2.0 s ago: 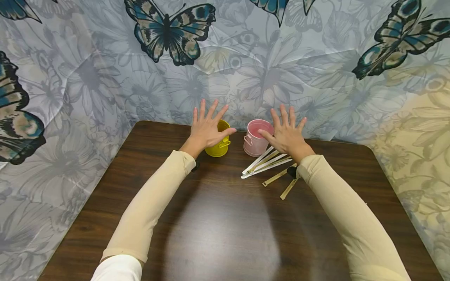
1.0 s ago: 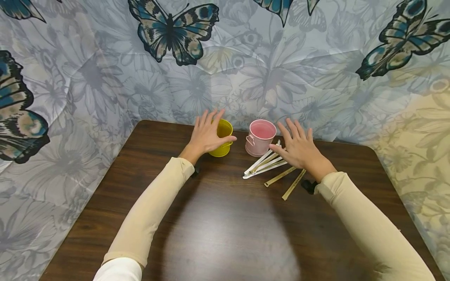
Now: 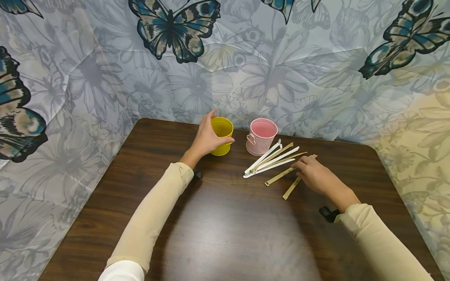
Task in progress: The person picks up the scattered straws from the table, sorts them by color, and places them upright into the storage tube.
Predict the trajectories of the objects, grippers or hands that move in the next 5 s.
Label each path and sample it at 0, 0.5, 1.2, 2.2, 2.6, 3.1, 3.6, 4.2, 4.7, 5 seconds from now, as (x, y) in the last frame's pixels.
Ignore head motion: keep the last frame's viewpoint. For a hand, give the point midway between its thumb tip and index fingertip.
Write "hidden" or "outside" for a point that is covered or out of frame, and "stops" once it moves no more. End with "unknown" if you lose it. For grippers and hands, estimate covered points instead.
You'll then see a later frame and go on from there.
brown paper-wrapped straw: (299, 179) (299, 177) (299, 179) (273, 148) (255, 130) (230, 106) (214, 114) (212, 121) (206, 126) (206, 126)
right hand: (301, 172) (302, 179) (299, 184) (280, 151) (258, 130) (234, 107) (218, 111) (217, 121) (228, 125) (241, 136)

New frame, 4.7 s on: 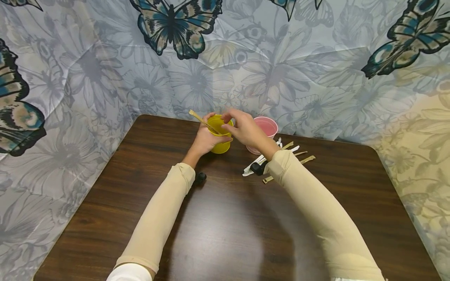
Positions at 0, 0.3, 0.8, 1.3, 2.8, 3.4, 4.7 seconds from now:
brown paper-wrapped straw: (291, 168) (291, 168) (291, 168) (293, 170) (276, 163) (256, 144) (214, 111)
right hand: (228, 123) (241, 134) (266, 156) (285, 171) (279, 165) (259, 146) (218, 110)

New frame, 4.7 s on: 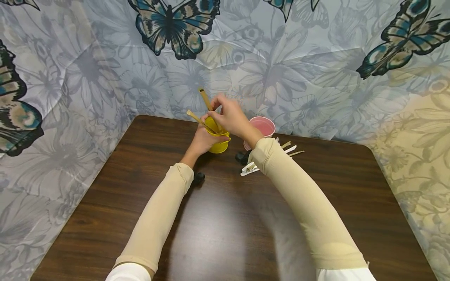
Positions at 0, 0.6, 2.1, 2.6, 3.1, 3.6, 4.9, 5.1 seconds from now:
brown paper-wrapped straw: (212, 111) (204, 123) stops
right hand: (216, 110) (218, 118) (280, 157) (282, 157) (282, 156) (281, 158) (285, 162) (281, 164)

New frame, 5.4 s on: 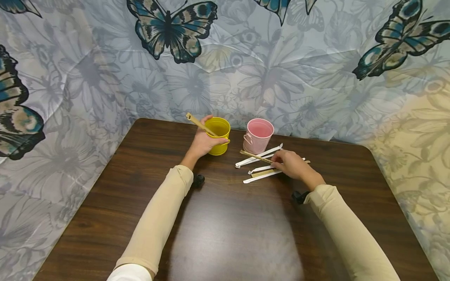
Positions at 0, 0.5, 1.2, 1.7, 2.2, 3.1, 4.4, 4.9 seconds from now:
brown paper-wrapped straw: (268, 162) (255, 142) (224, 105) (212, 112) (210, 118) (203, 127) stops
right hand: (279, 164) (264, 147) (232, 114) (219, 117) (219, 124) (259, 140) (278, 172) (278, 174)

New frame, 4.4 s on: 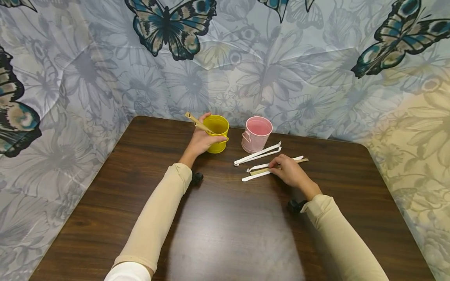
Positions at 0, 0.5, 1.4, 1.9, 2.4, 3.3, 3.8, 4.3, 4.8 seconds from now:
brown paper-wrapped straw: (278, 166) (279, 168) (270, 155) (251, 137) (227, 108) (213, 116) (206, 120) stops
left hand: (224, 125) (224, 125) (224, 125) (224, 125) (224, 124) (226, 124) (224, 124) (219, 124) (211, 139)
right hand: (276, 170) (277, 172) (270, 156) (252, 135) (229, 109) (215, 115) (221, 119) (242, 138) (261, 156)

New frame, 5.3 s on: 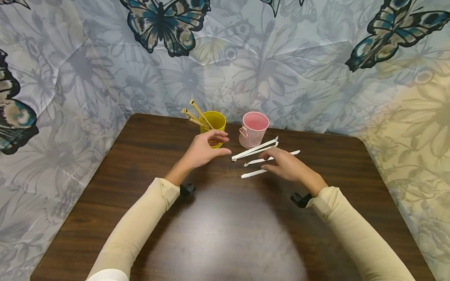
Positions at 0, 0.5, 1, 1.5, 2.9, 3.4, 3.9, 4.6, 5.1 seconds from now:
white paper-wrapped straw: (267, 170) (267, 170) (269, 172) (276, 175) (274, 158) (274, 129) (273, 106) (253, 117) (253, 119)
left hand: (234, 143) (257, 120) (260, 121) (262, 119) (264, 123) (263, 123) (264, 124) (270, 126) (269, 125)
right hand: (268, 163) (271, 167) (266, 176) (271, 176) (276, 159) (280, 129) (280, 102) (258, 114) (257, 118)

